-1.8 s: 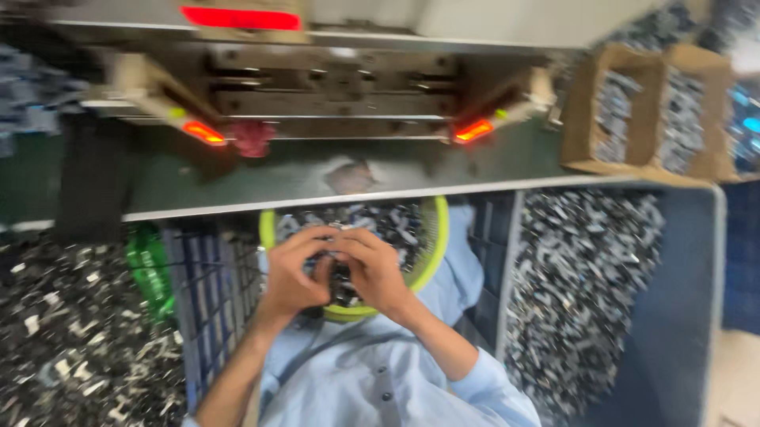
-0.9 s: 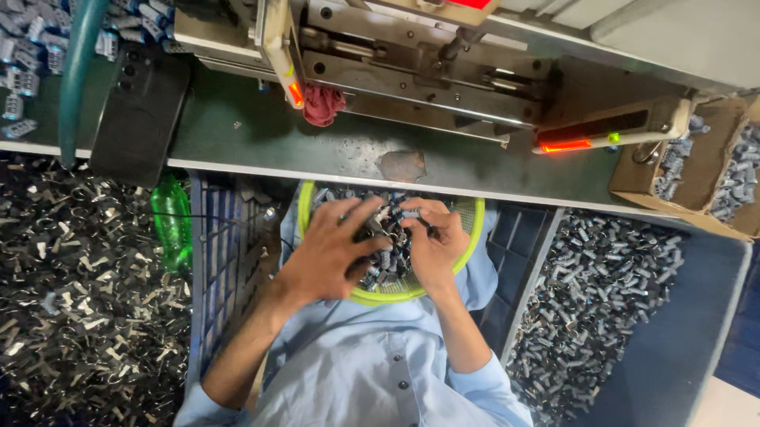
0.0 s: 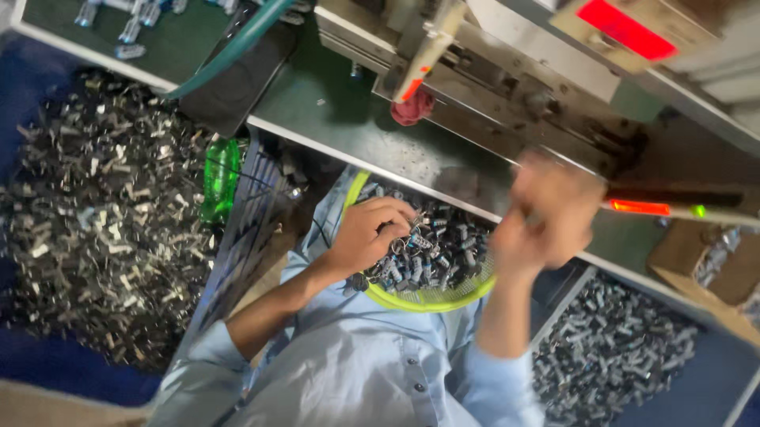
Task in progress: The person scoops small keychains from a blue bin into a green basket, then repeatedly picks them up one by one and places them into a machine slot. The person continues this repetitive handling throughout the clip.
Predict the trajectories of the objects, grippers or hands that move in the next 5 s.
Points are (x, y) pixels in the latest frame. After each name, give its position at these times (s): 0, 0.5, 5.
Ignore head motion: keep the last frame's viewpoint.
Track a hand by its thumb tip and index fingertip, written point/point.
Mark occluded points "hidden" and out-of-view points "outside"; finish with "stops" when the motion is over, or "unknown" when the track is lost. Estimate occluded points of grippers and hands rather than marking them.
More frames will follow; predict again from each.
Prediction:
left hand: (406, 231)/(404, 229) (405, 225)/(405, 223) (290, 169)/(279, 157)
right hand: (510, 184)/(512, 172) (410, 238)/(422, 225) (448, 257)/(442, 235)

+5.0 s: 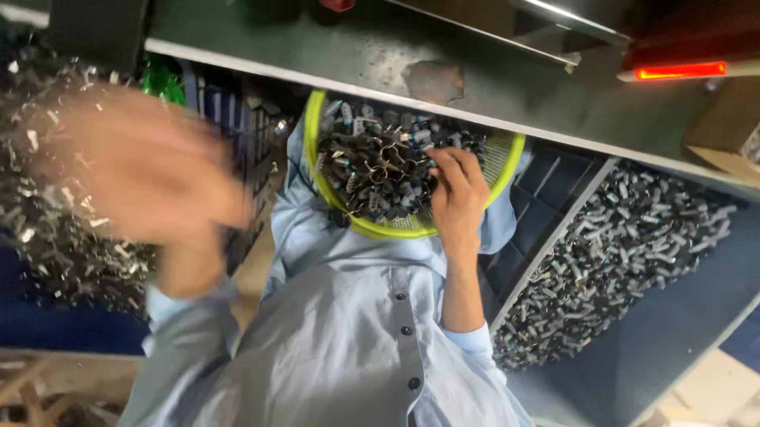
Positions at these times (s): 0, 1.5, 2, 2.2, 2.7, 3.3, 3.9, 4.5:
small grey-blue keychain piece: hidden hidden (423, 135) (419, 130) (412, 146) (505, 150) (483, 135) hidden
left hand: (217, 104)/(195, 91) (393, 154)/(392, 146) (409, 137)/(399, 117) (396, 142)/(397, 122) (399, 143)/(406, 131) (391, 147)/(393, 141) (397, 176)/(406, 156) (404, 158)/(401, 149)
right hand: (444, 172)/(433, 149) (551, 48)/(565, 34) (433, 140)/(436, 121) (420, 135)/(423, 121) (429, 152)/(422, 132) (501, 150)/(529, 153) (486, 132)/(512, 137) (564, 42)/(587, 19)

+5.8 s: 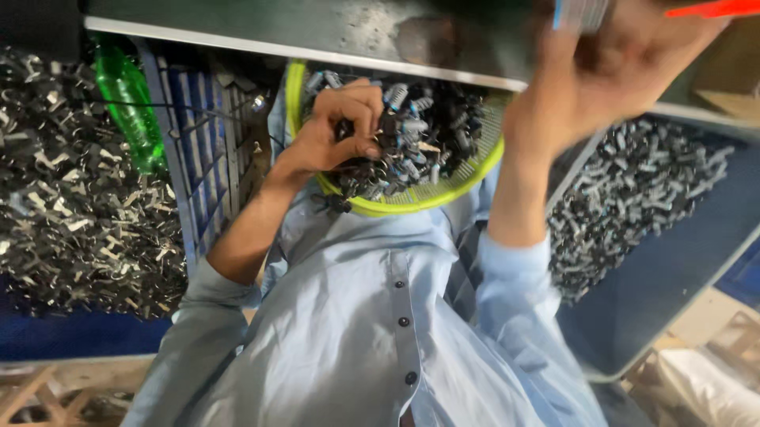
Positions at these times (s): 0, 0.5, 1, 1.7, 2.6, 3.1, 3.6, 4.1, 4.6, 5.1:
small grey-blue keychain piece: hidden hidden hidden hidden hidden hidden hidden (396, 130) (477, 99) hidden
bunch of dark metal clips: (346, 129) (351, 125) (349, 124) (330, 130) (352, 133) (354, 113) (353, 110) (355, 128) (360, 123) (340, 124)
left hand: (383, 159)/(353, 145) (388, 149)/(365, 132) (387, 147)/(366, 133) (360, 138)/(344, 131) (372, 134)/(385, 114) (379, 113)/(374, 101) (369, 107)/(365, 100) (383, 138)/(372, 113) (389, 135)/(397, 102) (358, 123)/(371, 140)

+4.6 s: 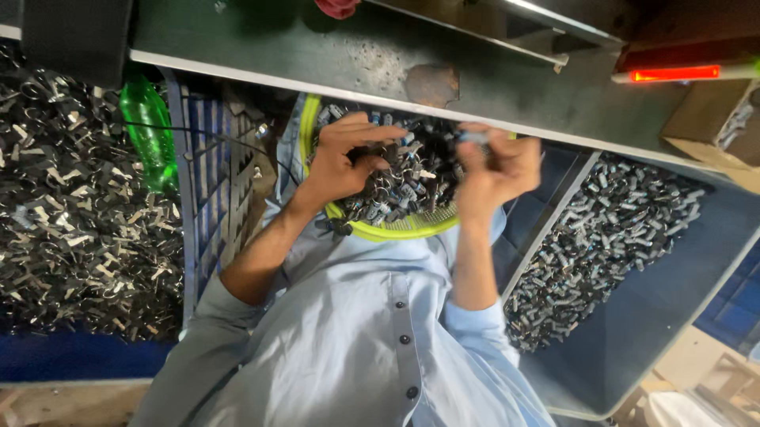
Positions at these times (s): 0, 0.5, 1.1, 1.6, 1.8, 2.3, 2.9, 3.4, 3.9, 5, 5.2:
small grey-blue keychain piece: hidden hidden hidden (397, 162) (387, 167) (532, 19) hidden hidden hidden hidden hidden
small grey-blue keychain piece: hidden hidden hidden hidden hidden hidden hidden (402, 155) (498, 105) hidden hidden
bunch of dark metal clips: (365, 154) (348, 154) (350, 158) (363, 160) (356, 165) (349, 155) (356, 147) (367, 156) (367, 154) (360, 156) (362, 161)
left hand: (391, 166)/(400, 137) (365, 154)/(375, 170) (369, 157)/(367, 167) (390, 173)/(386, 152) (384, 172)/(381, 157) (380, 173)/(371, 165) (381, 166)/(373, 155) (390, 172)/(383, 148) (390, 164)/(390, 149) (376, 173)/(382, 150) (389, 181)/(383, 154)
right hand: (463, 133)/(494, 138) outside (401, 178)/(415, 160) (413, 166)/(411, 162) (401, 170)/(409, 167) (531, 35)/(553, 30) (463, 116)/(466, 95) (410, 163)/(411, 151) (513, 97)/(544, 102) (410, 174)/(404, 155) (402, 165)/(401, 152)

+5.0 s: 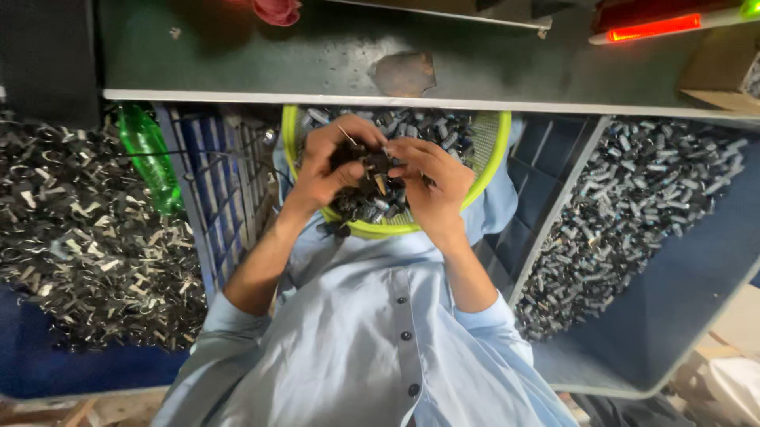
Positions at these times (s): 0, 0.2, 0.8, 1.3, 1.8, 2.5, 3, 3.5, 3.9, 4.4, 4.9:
small grey-blue keychain piece: hidden hidden hidden hidden (387, 157) (412, 97) hidden hidden hidden hidden hidden
small grey-blue keychain piece: hidden hidden hidden hidden hidden hidden hidden hidden hidden (391, 175) (408, 170)
bunch of dark metal clips: (349, 155) (354, 160) (343, 149) (340, 149) (338, 153) (342, 135) (335, 137) (326, 146) (379, 232) hidden hidden
left hand: (367, 171)/(372, 145) (383, 177)/(375, 149) (376, 158)/(369, 147) (376, 156)/(369, 147) (371, 162)/(364, 145) (368, 150)/(365, 142) (359, 150)/(360, 142) (341, 159)/(350, 148) (376, 235)/(379, 222) (328, 253)/(346, 236) (392, 183)/(390, 176)

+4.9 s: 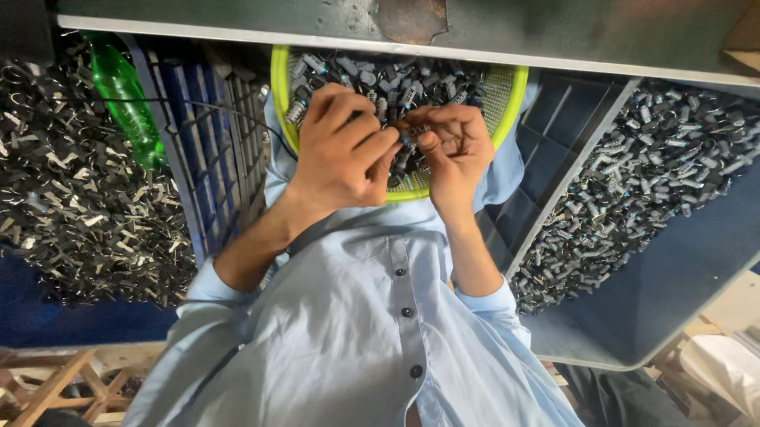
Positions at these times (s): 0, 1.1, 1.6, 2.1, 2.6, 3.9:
small grey-blue keychain piece: hidden hidden hidden (400, 140) (429, 138) hidden
left hand: (391, 146)/(389, 138) (353, 140)/(359, 118) (366, 144)/(389, 121) (382, 141)/(365, 83) (361, 162)/(382, 135) (305, 116)/(294, 101)

